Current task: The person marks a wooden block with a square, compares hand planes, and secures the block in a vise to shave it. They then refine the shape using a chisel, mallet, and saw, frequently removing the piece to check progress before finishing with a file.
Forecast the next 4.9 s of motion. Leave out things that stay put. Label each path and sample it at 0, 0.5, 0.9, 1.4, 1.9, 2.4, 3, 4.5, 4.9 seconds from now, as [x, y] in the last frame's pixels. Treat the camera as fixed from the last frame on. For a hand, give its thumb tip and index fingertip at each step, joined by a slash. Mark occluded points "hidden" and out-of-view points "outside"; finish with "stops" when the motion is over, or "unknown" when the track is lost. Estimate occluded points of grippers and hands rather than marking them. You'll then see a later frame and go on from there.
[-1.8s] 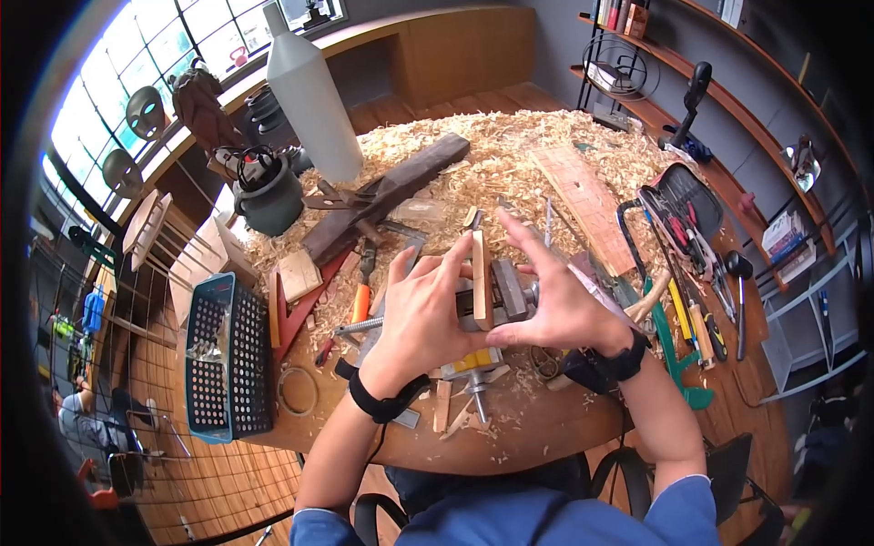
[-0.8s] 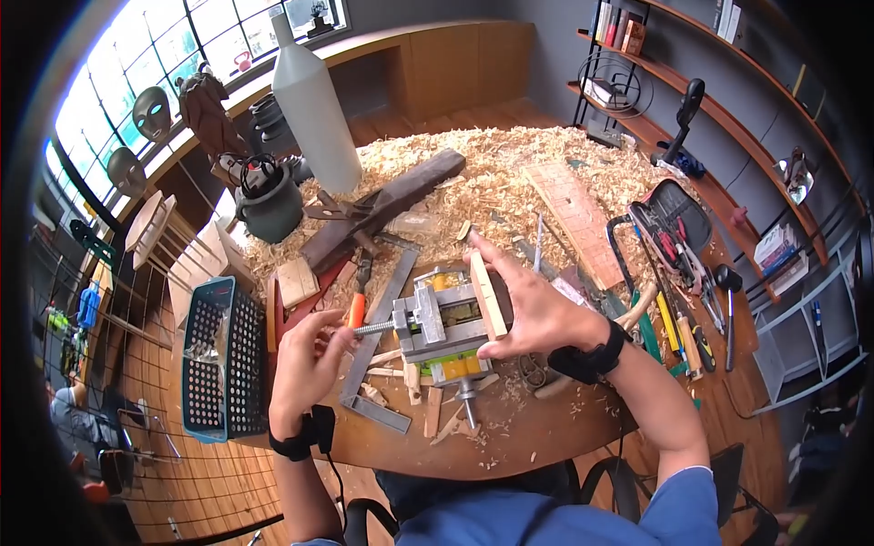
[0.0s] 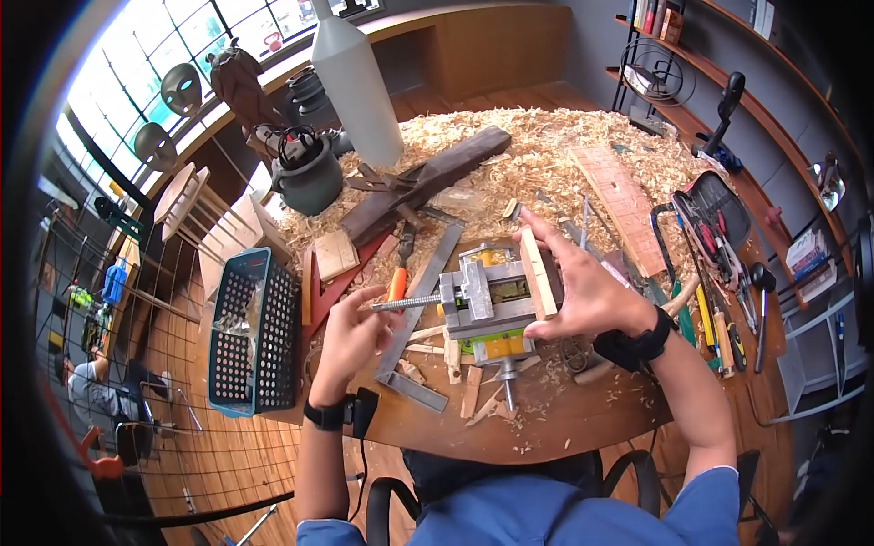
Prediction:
left hand: [382, 318]/[381, 288] [367, 337]/[367, 280] [342, 313]/[347, 280] [333, 292]/[357, 272] [346, 284]/[358, 279] [355, 304]/[370, 293] [330, 281]/[353, 257] [340, 292]/[365, 270] [368, 283]/[373, 277]

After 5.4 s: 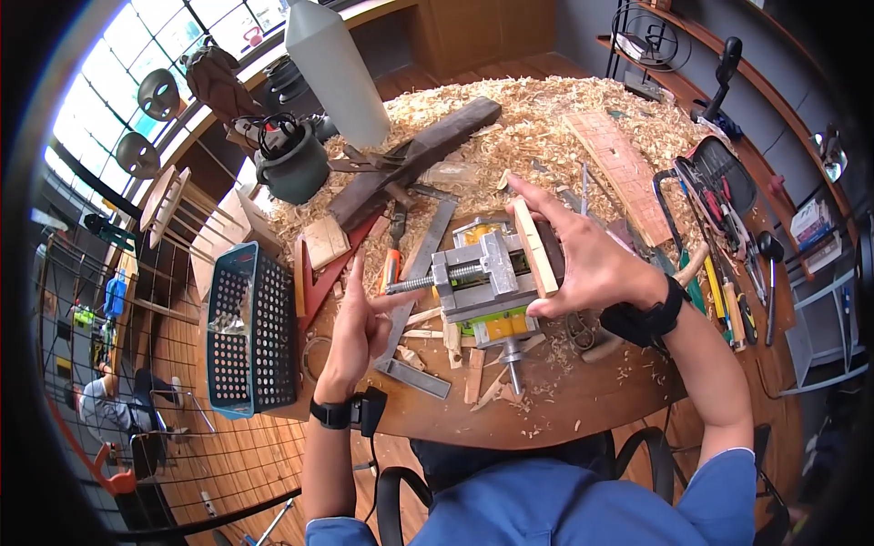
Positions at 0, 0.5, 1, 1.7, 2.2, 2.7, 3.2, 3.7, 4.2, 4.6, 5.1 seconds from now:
left hand: [349, 275]/[359, 255] [365, 289]/[406, 303] [341, 276]/[369, 293] [352, 276]/[378, 298] [328, 274]/[360, 285] [347, 272]/[380, 260] [350, 273]/[368, 254] [409, 287]/[393, 244] [427, 297]/[409, 257] [422, 298]/[398, 269] [416, 293]/[401, 243]
right hand: [534, 310]/[513, 176] [535, 311]/[513, 175] [535, 309]/[510, 177] [535, 311]/[511, 179] [532, 313]/[511, 179] [534, 308]/[511, 175] [536, 309]/[514, 176] [537, 316]/[514, 176] [547, 309]/[511, 196] [548, 311]/[510, 204] [604, 274]/[596, 138]

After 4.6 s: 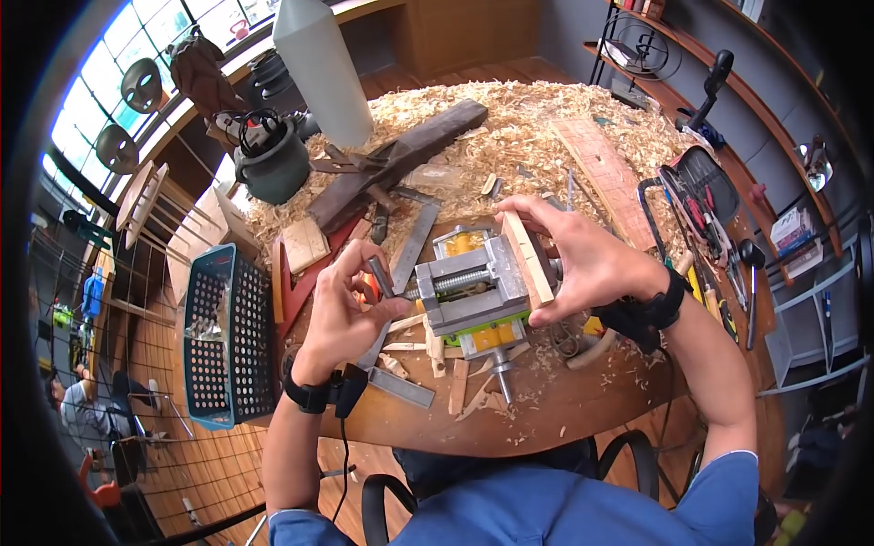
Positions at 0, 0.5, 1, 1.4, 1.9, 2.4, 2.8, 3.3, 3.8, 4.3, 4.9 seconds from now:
short wooden hand plane with crossbar handle: [616, 314] [616, 314] [617, 291] [616, 283] [632, 275] [656, 307] [630, 310] [676, 265] [621, 269] [594, 276] [592, 291]
left hand: [407, 306]/[383, 276] [401, 301]/[386, 250] [404, 301]/[386, 260] [418, 333]/[395, 312] [428, 329]/[399, 284] [688, 383]/[672, 316] [650, 384]/[657, 335] [547, 345]/[530, 287] [479, 325]/[438, 245] [489, 331]/[452, 267] [494, 333]/[450, 263]
right hand: [537, 320]/[501, 211] [598, 286]/[594, 148] [669, 314]/[650, 318] [637, 306]/[639, 301] [660, 304]/[657, 290] [640, 386]/[695, 360] [645, 429]/[698, 308] [734, 302]/[642, 282] [587, 341]/[641, 270] [586, 338]/[607, 283] [587, 373]/[620, 277]

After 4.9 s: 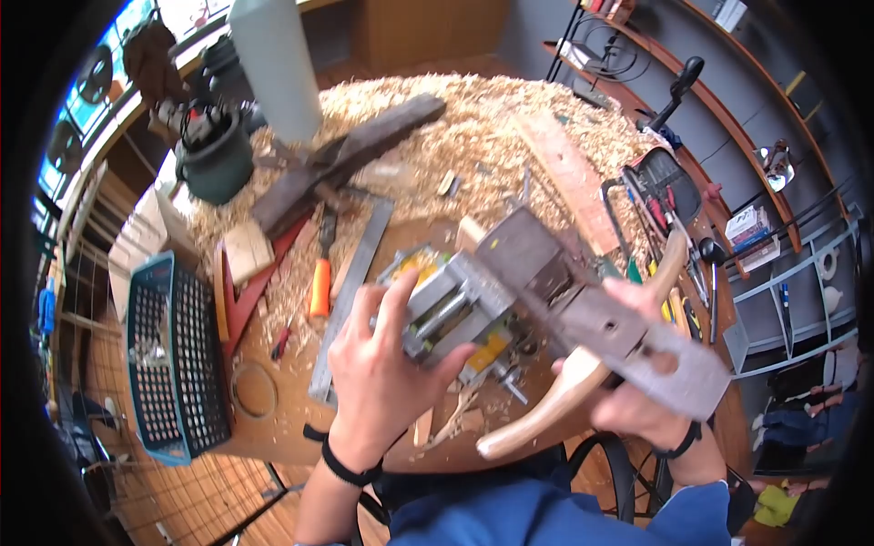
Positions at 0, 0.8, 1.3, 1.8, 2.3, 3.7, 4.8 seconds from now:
grey and green metal vise: [455, 314] [455, 284] [455, 284] [455, 284] [447, 289] [449, 282] [458, 283]
short wooden hand plane with crossbar handle: [564, 298] [557, 306] [559, 299] [554, 292] [550, 297] [532, 268] [551, 278]
left hand: [463, 349]/[414, 274] [477, 316]/[549, 235] [480, 298]/[559, 233] [451, 333]/[412, 236] [458, 337]/[432, 281] [447, 336]/[436, 277] [507, 394]/[519, 349]
right hand: [570, 388]/[605, 287] [589, 372]/[600, 305] [621, 357]/[610, 283] [595, 350]/[592, 293] [580, 343]/[591, 286] [568, 319]/[575, 260] [604, 353]/[578, 240]

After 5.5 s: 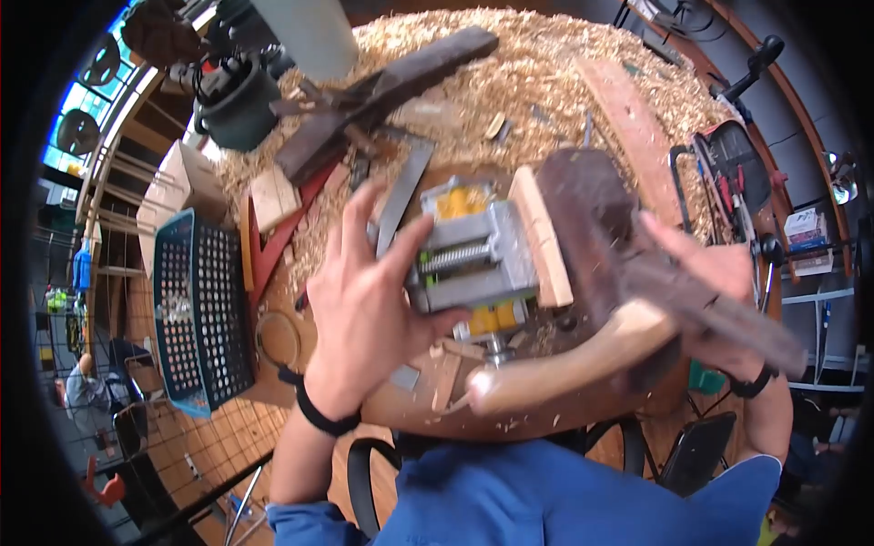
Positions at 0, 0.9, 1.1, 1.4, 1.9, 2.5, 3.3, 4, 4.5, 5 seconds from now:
grey and green metal vise: [474, 259] [471, 217] [491, 237] [494, 270] [478, 263] [473, 254] stops
short wooden hand plane with crossbar handle: [617, 259] [736, 293] [732, 295] [697, 292] [579, 280] [575, 277] [582, 287] [571, 258] stops
left hand: [446, 314]/[427, 223] [434, 238]/[439, 160] [453, 271]/[450, 189] [466, 303]/[448, 241] [489, 303]/[458, 215] [488, 302]/[456, 212] [482, 300]/[458, 215] [481, 300]/[458, 210] stops
right hand: [656, 296]/[639, 255] [735, 313]/[745, 291] [738, 309]/[748, 286] [715, 330]/[719, 285] [629, 315]/[604, 237] [636, 319]/[596, 235] [644, 329]/[605, 252] [632, 306]/[590, 227] [640, 309]/[594, 230] [640, 303]/[594, 229]

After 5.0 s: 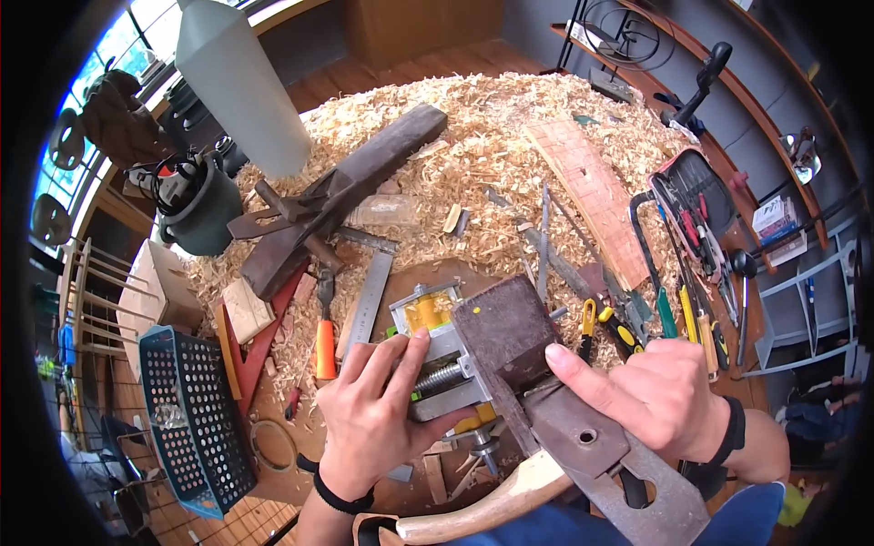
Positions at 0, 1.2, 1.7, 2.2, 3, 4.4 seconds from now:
grey and green metal vise: [444, 369] [428, 398] [445, 372] [447, 368] [449, 376] [452, 385]
short wooden hand plane with crossbar handle: [539, 382] [540, 384] [549, 380] [548, 376] [527, 368] [541, 372]
left hand: [460, 405]/[423, 332] [509, 518]/[502, 474] [455, 417]/[417, 322] [455, 413]/[433, 324] [466, 419]/[428, 339] [472, 419]/[431, 343]
right hand: [605, 403]/[554, 355] [527, 475]/[574, 382] [546, 470]/[588, 390] [547, 469]/[592, 377] [534, 467]/[573, 358] [559, 468]/[590, 355]

